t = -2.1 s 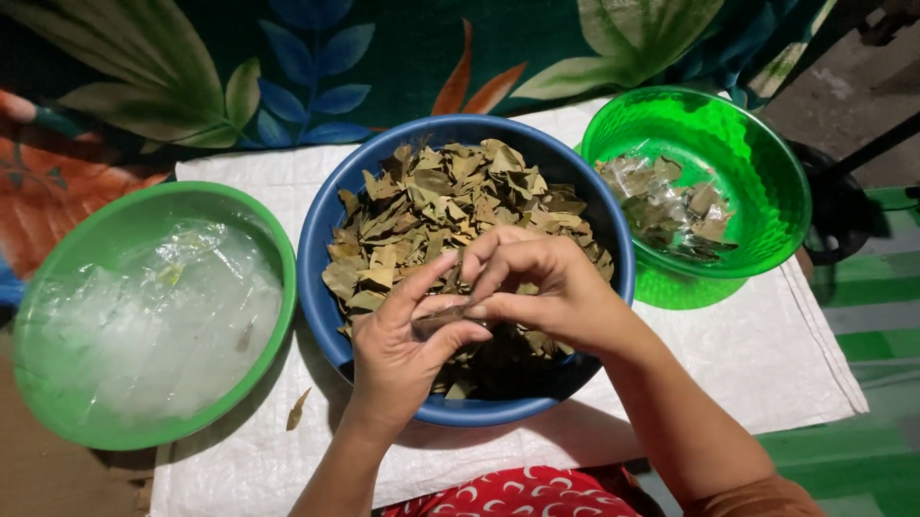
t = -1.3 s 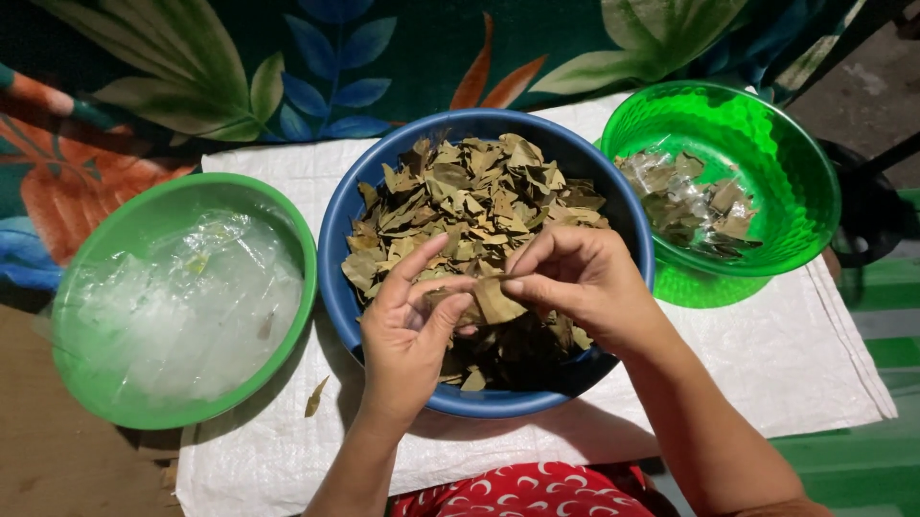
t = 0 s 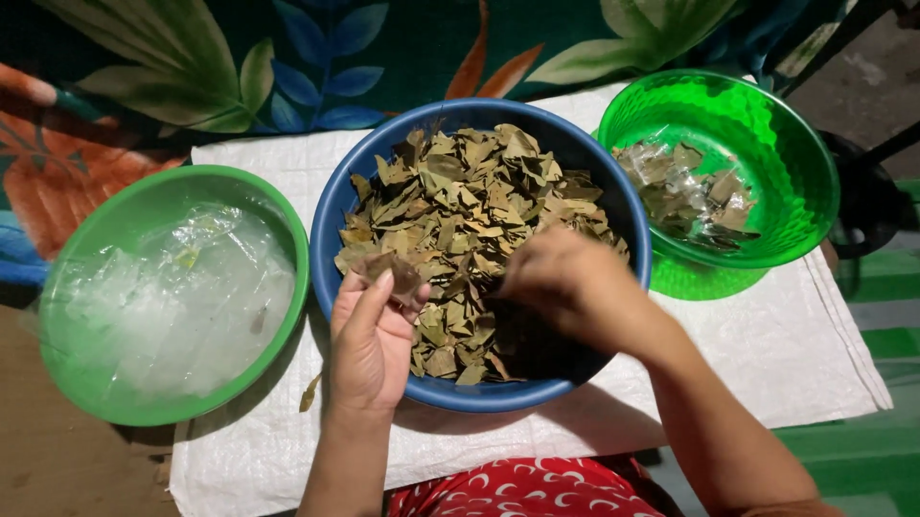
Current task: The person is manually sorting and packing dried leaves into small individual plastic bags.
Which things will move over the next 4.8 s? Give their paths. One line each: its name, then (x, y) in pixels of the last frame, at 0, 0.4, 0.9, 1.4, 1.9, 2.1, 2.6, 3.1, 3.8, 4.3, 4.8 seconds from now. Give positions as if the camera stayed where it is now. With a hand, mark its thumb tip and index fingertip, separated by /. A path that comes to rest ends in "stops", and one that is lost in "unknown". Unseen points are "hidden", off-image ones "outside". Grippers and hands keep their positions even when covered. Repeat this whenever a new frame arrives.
small clear plastic bag of leaves: (391, 276) (431, 287) (441, 280) (447, 284) (437, 282) (441, 289) (440, 289) (439, 301) (450, 313) (581, 226) (727, 235)
dried leaf piece: hidden hidden hidden (495, 229) (488, 221) (474, 246) (476, 274) (471, 277) hidden hidden hidden
left hand: (386, 275)/(382, 261) (404, 274)/(405, 276) (404, 266)/(410, 269) (431, 259)/(437, 265) (397, 266)/(418, 287) (412, 266)/(444, 265) (474, 301)/(447, 263) (480, 316)/(458, 259) (484, 322)/(452, 239) (462, 341)/(428, 267) (475, 348)/(469, 301)
right hand: (522, 301)/(516, 301) (499, 281)/(498, 273) (518, 227)/(516, 186) (503, 235)/(503, 192) (488, 229)/(491, 202) (488, 250)/(483, 230) (485, 282)/(489, 278) (474, 297)/(479, 290) (470, 303)/(449, 312) (604, 221)/(622, 174) (759, 229)/(756, 221)

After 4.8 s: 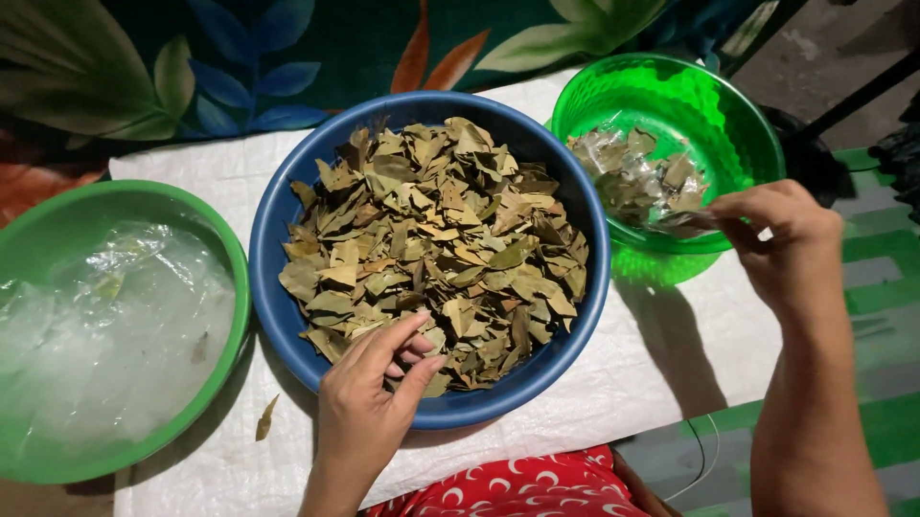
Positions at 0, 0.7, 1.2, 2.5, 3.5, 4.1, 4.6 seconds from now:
small clear plastic bag of leaves: (684, 223) (671, 174) stops
small clear plastic bag: hidden hidden hidden (135, 285) (83, 269) (348, 294) (409, 276)
dried leaf piece: hidden hidden (495, 253) (488, 254) (494, 250) (479, 263) (473, 247)
left hand: (438, 363)/(427, 314) (439, 364)/(427, 319) (437, 370)/(427, 326) (125, 298)/(134, 288) (57, 256)/(41, 256) (351, 267)/(325, 226) (409, 282)/(362, 233)
right hand: (714, 216)/(711, 208) (563, 286)/(547, 261) (511, 260)/(509, 251) (499, 271)/(496, 256) (508, 264)/(498, 240) (476, 278)/(480, 266) (466, 264)/(481, 251)

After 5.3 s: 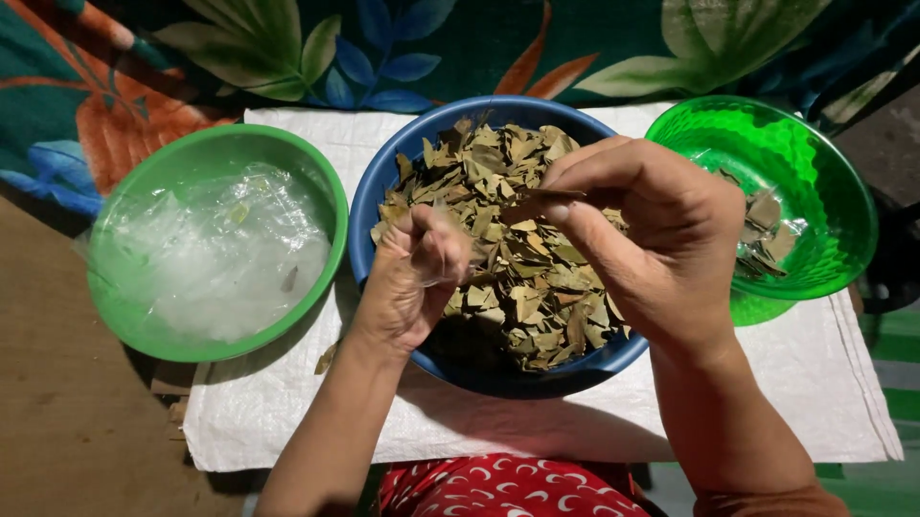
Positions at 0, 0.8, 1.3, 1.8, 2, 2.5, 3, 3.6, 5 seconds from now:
small clear plastic bag: (448, 247) (486, 260) (483, 267) (498, 275) (503, 271) (499, 246) (406, 228) (455, 244) (477, 261)
dried leaf piece: (538, 204) (529, 217) (523, 233) (515, 267) (510, 271) hidden hidden hidden hidden
dried leaf piece: hidden hidden hidden hidden hidden hidden hidden (497, 217) (520, 220)
left hand: (438, 244)/(442, 239) (468, 250)/(482, 250) (472, 253)/(484, 247) (504, 281)/(503, 253) (505, 281)/(476, 206) (473, 250)/(479, 243) (395, 235)/(385, 216) (432, 248)/(430, 235) (459, 254)/(472, 255)
right hand: (549, 201)/(552, 195) (539, 207)/(552, 206) (524, 240)/(542, 219) (529, 278)/(501, 274) (537, 273)/(531, 268) (566, 231)/(555, 215) (454, 238)/(446, 232) (518, 229)/(493, 212) (548, 217)/(538, 198)

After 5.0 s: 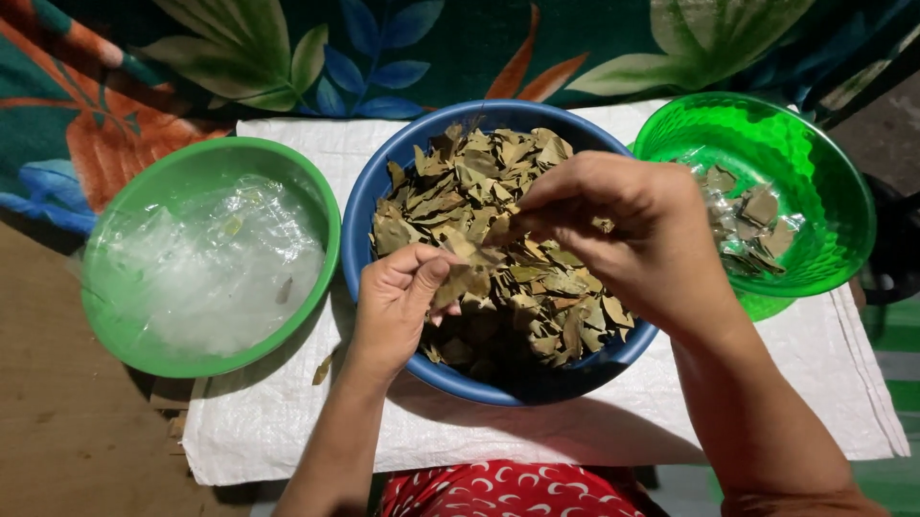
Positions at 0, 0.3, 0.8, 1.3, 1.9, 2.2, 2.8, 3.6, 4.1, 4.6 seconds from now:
small clear plastic bag: (466, 270) (468, 283) (457, 268) (475, 274) (471, 269) (473, 271) (459, 273) (437, 265) (466, 284) (470, 291)
dried leaf piece: (503, 230) (495, 245) (492, 225) (523, 236) (514, 247) (510, 242) (476, 264) hidden hidden hidden
dried leaf piece: hidden hidden hidden hidden hidden hidden hidden hidden (516, 230) (496, 266)
left hand: (447, 264)/(461, 264) (462, 272)/(469, 266) (441, 262)/(466, 264) (456, 266)/(453, 258) (452, 267)/(448, 266) (454, 272)/(451, 268) (491, 281)/(469, 247) (433, 256)/(420, 243) (459, 270)/(456, 261) (466, 277)/(465, 269)
right hand: (532, 226)/(520, 208) (523, 243)/(512, 229) (519, 214)/(528, 212) (555, 224)/(559, 229) (542, 236)/(551, 236) (543, 236)/(538, 230) (485, 270)/(478, 275) (500, 268)/(504, 260) (533, 236)/(530, 204) (508, 265)/(501, 262)

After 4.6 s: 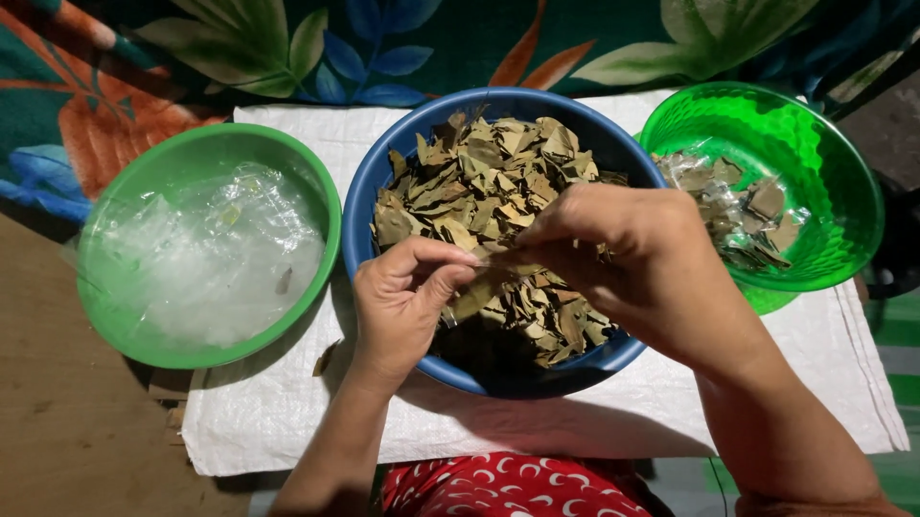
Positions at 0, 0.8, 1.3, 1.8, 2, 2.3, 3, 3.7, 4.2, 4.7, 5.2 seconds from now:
small clear plastic bag: (474, 284) (490, 272) (482, 257) (469, 246) (470, 250) (471, 251) (485, 265) (479, 272) (478, 271) (458, 257) (473, 262)
dried leaf piece: hidden hidden hidden (561, 240) (572, 247) (551, 228) (538, 263) (511, 262) hidden hidden hidden
left hand: (470, 270)/(469, 261) (512, 297)/(461, 218) (482, 263)/(481, 258) (458, 239)/(462, 230) (450, 233)/(461, 238) (459, 235)/(466, 242) (476, 258)/(477, 252) (508, 278)/(508, 259) (480, 265)/(498, 256) (441, 246)/(465, 243) (458, 239)/(471, 241)
right hand: (516, 258)/(508, 255) (514, 278)/(501, 239) (569, 275)/(544, 251) (592, 259)/(583, 246) (588, 254)/(583, 232) (580, 234)/(569, 222) (567, 266)/(551, 255) (510, 268)/(521, 262) (502, 271)/(484, 247) (524, 314)/(518, 285) (568, 251)/(556, 236)

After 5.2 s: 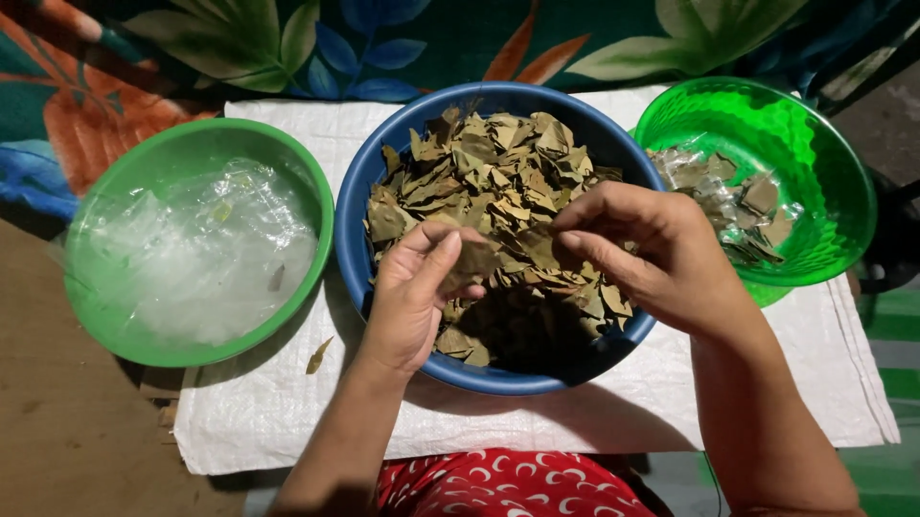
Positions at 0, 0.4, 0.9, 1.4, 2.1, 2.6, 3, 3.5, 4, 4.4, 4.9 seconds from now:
small clear plastic bag: (469, 257) (487, 267) (485, 269) (488, 271) (498, 262) (471, 249) (494, 251) (498, 255) (495, 257) (503, 255) (499, 264)
dried leaf piece: (540, 246) (535, 254) (517, 264) hidden hidden hidden hidden hidden hidden hidden hidden
dried leaf piece: hidden hidden hidden hidden hidden hidden (557, 262) (534, 234) (544, 226) (546, 233) (537, 258)
left hand: (453, 234)/(467, 236) (477, 249)/(489, 250) (498, 265)/(500, 259) (531, 287)/(517, 263) (537, 288)/(500, 208) (466, 237)/(475, 236) (485, 244)/(490, 234) (506, 256)/(502, 246) (511, 258)/(505, 249) (504, 253)/(503, 241) (528, 273)/(525, 259)
right hand: (565, 245)/(552, 230) (551, 250)/(529, 234) (531, 268)/(521, 226) (512, 282)/(516, 268) (516, 261)/(543, 252) (542, 333)/(541, 295) (581, 271)/(551, 258) (561, 238)/(537, 234) (555, 231)/(545, 228) (563, 247)/(560, 232) (552, 252)/(561, 237)

